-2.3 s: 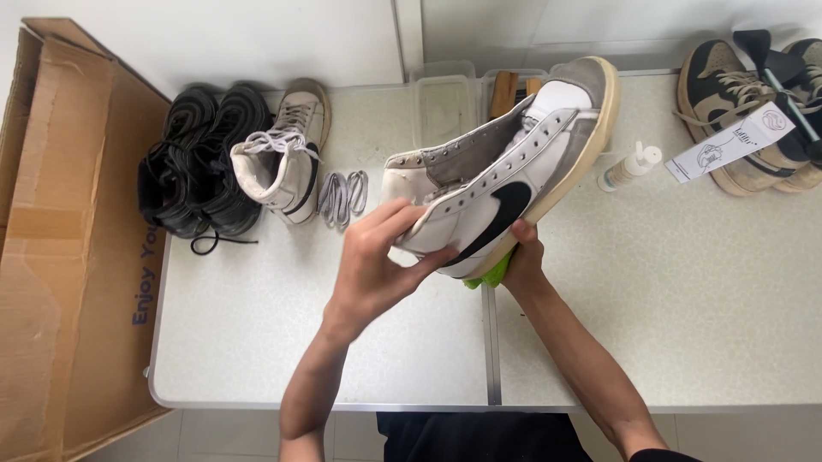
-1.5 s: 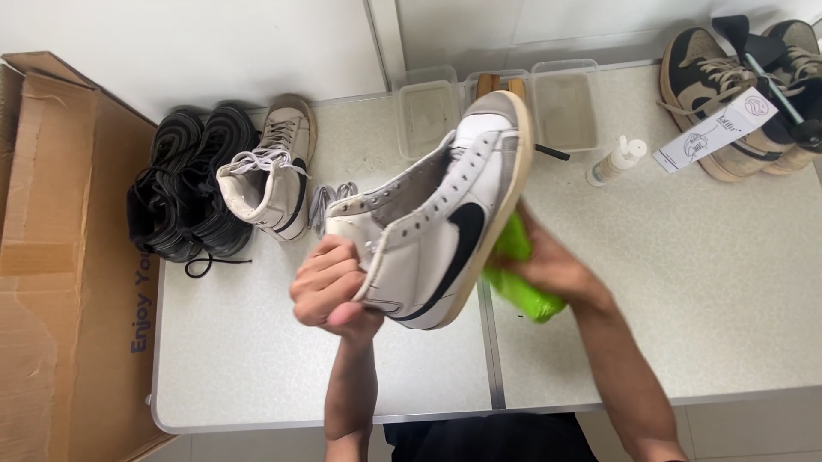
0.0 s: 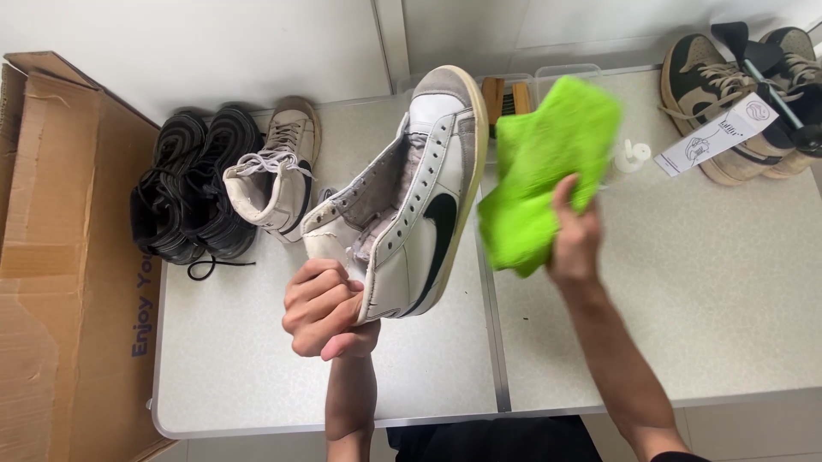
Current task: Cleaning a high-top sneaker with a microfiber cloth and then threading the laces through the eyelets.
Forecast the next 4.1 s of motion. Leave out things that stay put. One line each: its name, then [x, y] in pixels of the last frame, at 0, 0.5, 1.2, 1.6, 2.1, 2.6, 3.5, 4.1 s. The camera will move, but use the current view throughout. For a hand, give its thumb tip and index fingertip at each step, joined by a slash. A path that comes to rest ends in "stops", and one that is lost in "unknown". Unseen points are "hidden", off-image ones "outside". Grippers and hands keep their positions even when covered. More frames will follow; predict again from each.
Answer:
unlaced white high-top sneaker: [405, 205] [416, 212] [470, 229] [474, 246] [480, 238] [475, 231] [374, 181] [389, 234]
green microfiber cloth: [546, 173] [468, 323] [513, 194] [424, 252] [503, 186] [513, 165] [498, 247] [506, 222]
left hand: [333, 362]/[371, 308] [296, 383]/[361, 335] [405, 324]/[429, 265] [421, 200]/[454, 174] [381, 208]/[412, 154] [426, 175]/[454, 172] [309, 207]/[341, 167] [428, 250]/[433, 235]
right hand: [561, 166]/[560, 161] [461, 337]/[447, 296] [509, 210]/[474, 207] [519, 201]/[496, 198] [532, 206]/[515, 199] [522, 190]/[508, 182] [517, 210]/[491, 211] [505, 227]/[493, 206]

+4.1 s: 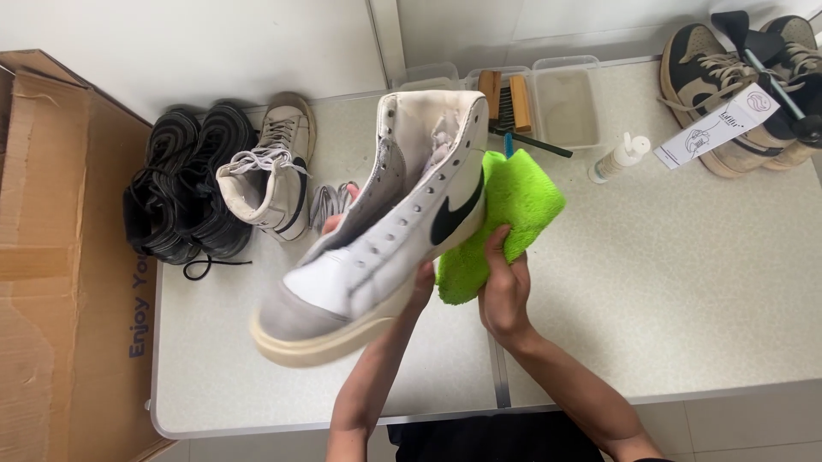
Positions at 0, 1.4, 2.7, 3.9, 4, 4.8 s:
unlaced white high-top sneaker: [385, 231] [436, 185] [383, 169] [414, 178] [414, 177] [436, 212]
green microfiber cloth: [503, 218] [626, 141] [497, 286] [451, 261] [449, 258] [475, 106]
left hand: [425, 246]/[430, 231] [393, 162]/[421, 138] [317, 163]/[361, 137] [359, 156]/[411, 159] [362, 152]/[413, 172] [413, 185]/[425, 227]
right hand: [503, 223]/[490, 202] [605, 167]/[649, 136] [514, 256]/[517, 211] [440, 291]/[437, 254] [439, 279]/[432, 247] [486, 88]/[506, 16]

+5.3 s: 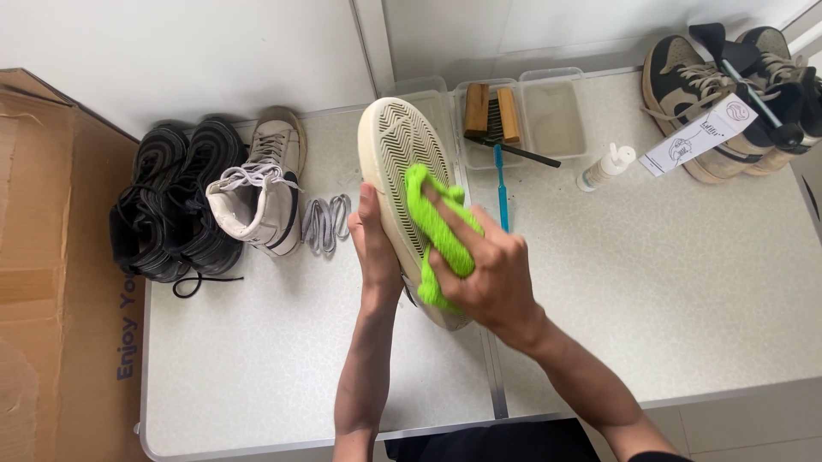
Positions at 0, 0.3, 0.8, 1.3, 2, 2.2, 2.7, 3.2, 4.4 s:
unlaced white high-top sneaker: [408, 205] [387, 196] [390, 199] [435, 223] [396, 193] [374, 192] [414, 218] [404, 223] [397, 217]
green microfiber cloth: [439, 234] [452, 301] [434, 289] [455, 145] [431, 231] [440, 289] [470, 157] [430, 193] [439, 127]
left hand: [364, 175]/[413, 208] [318, 166]/[370, 169] [321, 174]/[386, 160] [410, 191]/[426, 226] [367, 175]/[409, 213] [320, 161]/[372, 204] [372, 184]/[407, 225] [378, 190]/[399, 231] [331, 199]/[385, 173]
right hand: [431, 250]/[428, 194] [439, 314]/[428, 265] [420, 288]/[404, 251] [449, 124]/[465, 76] [425, 239]/[420, 197] [434, 297]/[420, 255] [475, 156]/[469, 93] [421, 213]/[401, 163] [450, 140]/[435, 47]

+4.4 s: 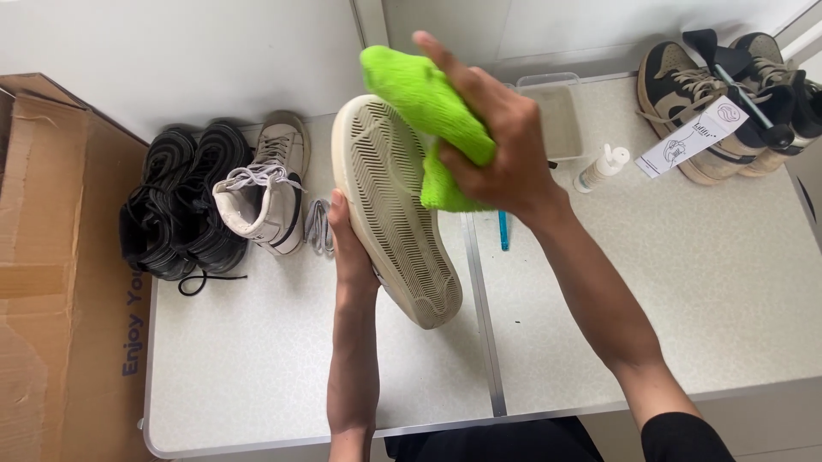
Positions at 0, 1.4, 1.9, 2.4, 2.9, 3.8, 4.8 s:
unlaced white high-top sneaker: [396, 212] [411, 233] [391, 229] [373, 205] [399, 212] [429, 196] [417, 202]
green microfiber cloth: [434, 122] [505, 208] [419, 171] [434, 297] [458, 220] [467, 171] [477, 158]
left hand: [332, 193]/[384, 170] [387, 189]/[397, 195] [391, 201]/[379, 238] [281, 212]/[361, 203] [383, 197]/[391, 189] [424, 192]/[426, 173] [419, 177]/[407, 185]
right hand: [445, 136]/[429, 47] [511, 212]/[496, 160] [419, 182]/[404, 127] [435, 314]/[414, 276] [453, 223]/[442, 167] [464, 185]/[455, 125] [474, 165]/[480, 92]

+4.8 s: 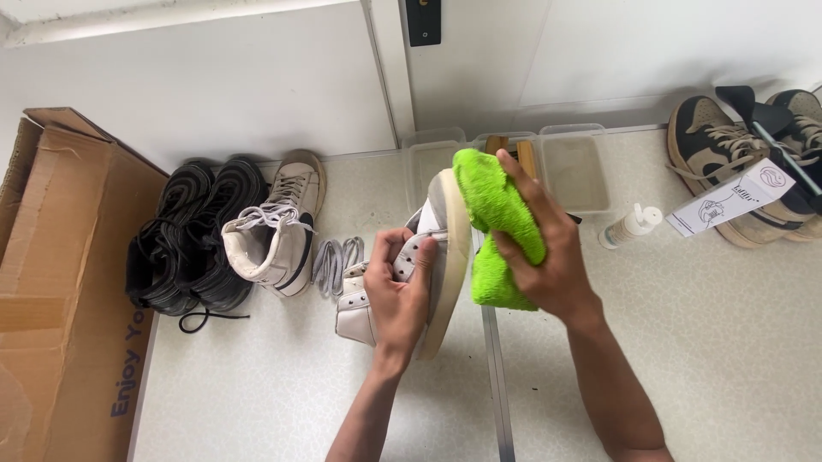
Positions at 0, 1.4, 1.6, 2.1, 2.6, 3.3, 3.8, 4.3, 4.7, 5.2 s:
unlaced white high-top sneaker: [430, 263] [407, 260] [429, 275] [409, 255] [426, 276] [364, 262] [426, 283] [443, 262] [441, 295] [402, 246]
green microfiber cloth: [498, 225] [509, 269] [483, 284] [461, 344] [468, 237] [462, 278] [474, 235] [506, 229] [515, 248] [490, 261]
left hand: [434, 238]/[421, 243] [369, 240]/[392, 240] [393, 252]/[427, 238] [374, 247]/[329, 216] [372, 267]/[395, 228] [272, 245]/[318, 226] [390, 262]/[384, 211] [466, 280]/[416, 205] [439, 281]/[379, 230] [436, 295]/[355, 184]
right hand: [494, 230]/[505, 157] [508, 274]/[487, 210] [474, 292]/[460, 229] [447, 361]/[403, 317] [466, 246]/[466, 193] [471, 278]/[437, 219] [451, 256]/[462, 159] [488, 243]/[516, 160] [581, 219]/[545, 168] [476, 257]/[497, 183]

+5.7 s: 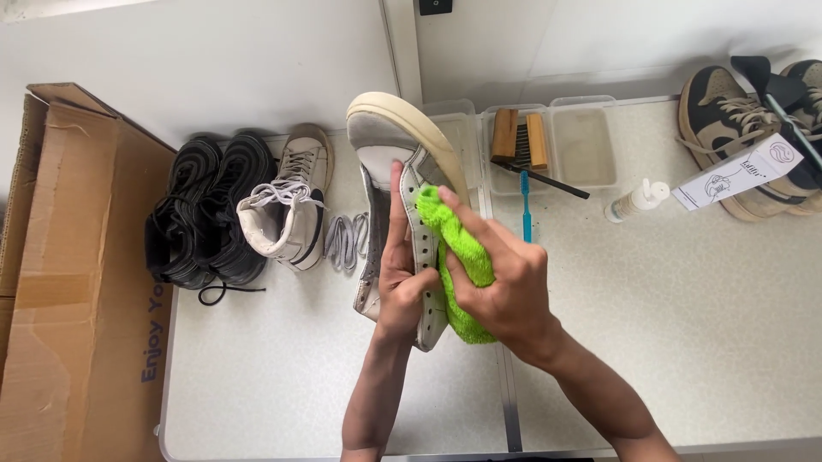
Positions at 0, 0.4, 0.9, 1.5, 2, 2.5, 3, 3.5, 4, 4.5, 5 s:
unlaced white high-top sneaker: [414, 218] [433, 224] [430, 232] [432, 231] [425, 228] [424, 231] [416, 225] [401, 223] [402, 229] [404, 225] [417, 229]
green microfiber cloth: [462, 263] [484, 281] [477, 251] [485, 332] [453, 307] [458, 264] [411, 398] [454, 281] [472, 294] [483, 314] [477, 265]
left hand: [434, 278]/[385, 166] [450, 284]/[404, 167] [465, 299]/[423, 182] [429, 282]/[393, 165] [385, 275]/[386, 169] [377, 249]/[403, 171] [349, 230]/[366, 160] [389, 253]/[368, 181] [406, 269]/[396, 197] [400, 279]/[399, 256] [428, 271]/[404, 196]
right hand: [445, 250]/[440, 196] [455, 257]/[462, 229] [446, 205]/[459, 194] [447, 309]/[441, 282] [425, 303]/[415, 263] [426, 247]/[427, 185] [398, 413]/[365, 367] [435, 273]/[424, 229] [448, 285]/[432, 234] [467, 305]/[448, 264] [452, 239]/[441, 201]

